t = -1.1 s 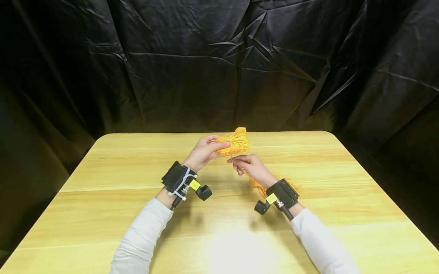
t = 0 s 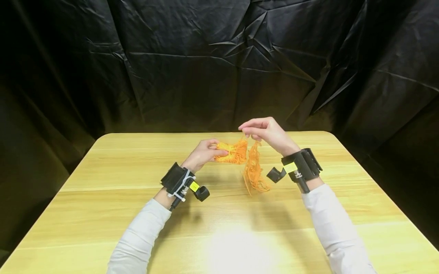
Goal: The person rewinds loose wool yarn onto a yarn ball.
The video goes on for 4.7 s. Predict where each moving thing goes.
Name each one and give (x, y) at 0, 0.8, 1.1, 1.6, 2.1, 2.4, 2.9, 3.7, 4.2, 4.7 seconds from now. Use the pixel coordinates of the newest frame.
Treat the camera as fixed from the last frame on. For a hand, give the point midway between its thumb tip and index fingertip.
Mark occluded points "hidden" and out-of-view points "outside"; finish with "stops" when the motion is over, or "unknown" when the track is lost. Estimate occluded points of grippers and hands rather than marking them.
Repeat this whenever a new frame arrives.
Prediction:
orange yarn ball: (230, 152) (233, 144) (229, 143) (206, 130) (224, 138) (226, 145) (231, 154) (231, 142) (227, 143) (227, 151)
loose orange yarn tangle: (254, 173) (245, 173) (244, 175) (265, 179) (268, 179) (268, 179) (256, 180) (248, 180) stops
left hand: (222, 150) (223, 142) (219, 139) (196, 127) (214, 136) (216, 144) (224, 149) (221, 140) (219, 141) (222, 146)
right hand: (237, 129) (231, 155) (223, 161) (262, 169) (221, 160) (224, 164) (230, 137) (229, 153) (223, 160) (225, 147)

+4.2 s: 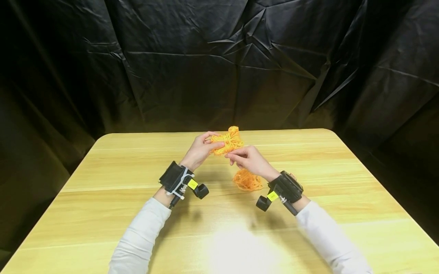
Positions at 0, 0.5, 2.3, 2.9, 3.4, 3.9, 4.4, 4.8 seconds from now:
orange yarn ball: (226, 142) (226, 150) (202, 123) (224, 136) (222, 139) (229, 152) (233, 146) (227, 140)
loose orange yarn tangle: (248, 180) (247, 177) hidden (299, 181) (299, 181) (276, 188) (267, 189) (264, 188)
left hand: (218, 140) (221, 145) (193, 123) (217, 133) (216, 136) (225, 149) (225, 146) (220, 139)
right hand: (223, 159) (224, 146) unknown

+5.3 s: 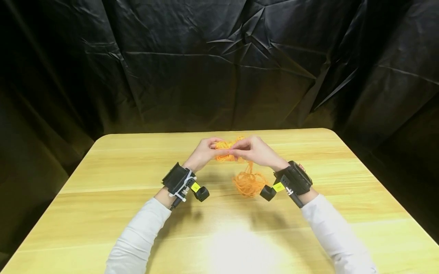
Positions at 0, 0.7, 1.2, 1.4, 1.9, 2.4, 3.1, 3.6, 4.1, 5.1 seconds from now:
orange yarn ball: (228, 150) (235, 158) (231, 144) (228, 141) (225, 143) (228, 153) (228, 145) (222, 141) (222, 146) (228, 145)
loose orange yarn tangle: (249, 183) (255, 180) (249, 177) (249, 182) (251, 181) (250, 161) (245, 174) (247, 177) (251, 165) (243, 172)
left hand: (225, 148) (227, 154) (223, 144) (220, 140) (218, 143) (221, 151) (221, 143) (215, 139) (216, 144) (221, 143)
right hand: (225, 155) (235, 132) (227, 157) (223, 161) (228, 154) (235, 128) (228, 156) (223, 161) (232, 139) (228, 156)

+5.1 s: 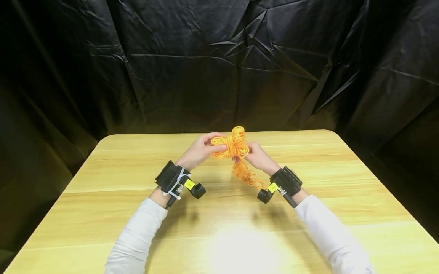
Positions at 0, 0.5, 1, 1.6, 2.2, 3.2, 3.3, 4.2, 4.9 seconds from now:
orange yarn ball: (230, 145) (214, 133) (205, 128) (220, 138) (228, 152) (222, 141) (223, 142) (224, 150) (232, 154)
loose orange yarn tangle: (245, 172) (251, 182) (270, 179) (292, 177) (269, 173) (251, 182) stops
left hand: (223, 144) (209, 131) (199, 127) (217, 137) (224, 150) (218, 139) (217, 140) (220, 149) (228, 152)
right hand: (230, 156) (238, 172) unknown

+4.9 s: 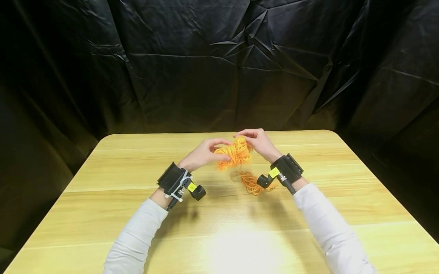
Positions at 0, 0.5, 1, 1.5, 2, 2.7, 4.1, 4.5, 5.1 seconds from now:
orange yarn ball: (233, 154) (225, 144) (213, 142) (222, 144) (224, 145) (227, 150) (218, 142) (220, 137) (223, 141)
loose orange yarn tangle: (253, 183) (253, 181) (270, 182) (284, 179) (284, 179) (280, 180) (276, 184) (274, 190) (268, 188)
left hand: (228, 152) (219, 142) (207, 141) (216, 140) (219, 143) (221, 149) (214, 142) (213, 137) (216, 137)
right hand: (232, 137) (230, 161) (277, 158) (257, 156) (226, 157) (239, 145) (235, 167) (237, 184) (230, 153)

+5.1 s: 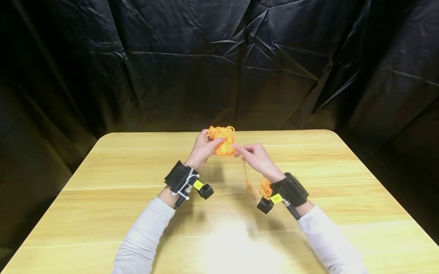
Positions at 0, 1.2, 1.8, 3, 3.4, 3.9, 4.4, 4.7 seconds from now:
orange yarn ball: (222, 141) (228, 143) (234, 156) (228, 140) (230, 142) (232, 154) (229, 154) (227, 150)
loose orange yarn tangle: (268, 188) (267, 188) (272, 188) (271, 189) (269, 188) (267, 187) (257, 183) (257, 182)
left hand: (216, 136) (223, 137) (229, 149) (221, 132) (223, 134) (229, 147) (226, 147) (222, 143)
right hand: (229, 152) (230, 162) (230, 140) (224, 177) (224, 176) (233, 149) (231, 136) (230, 138)

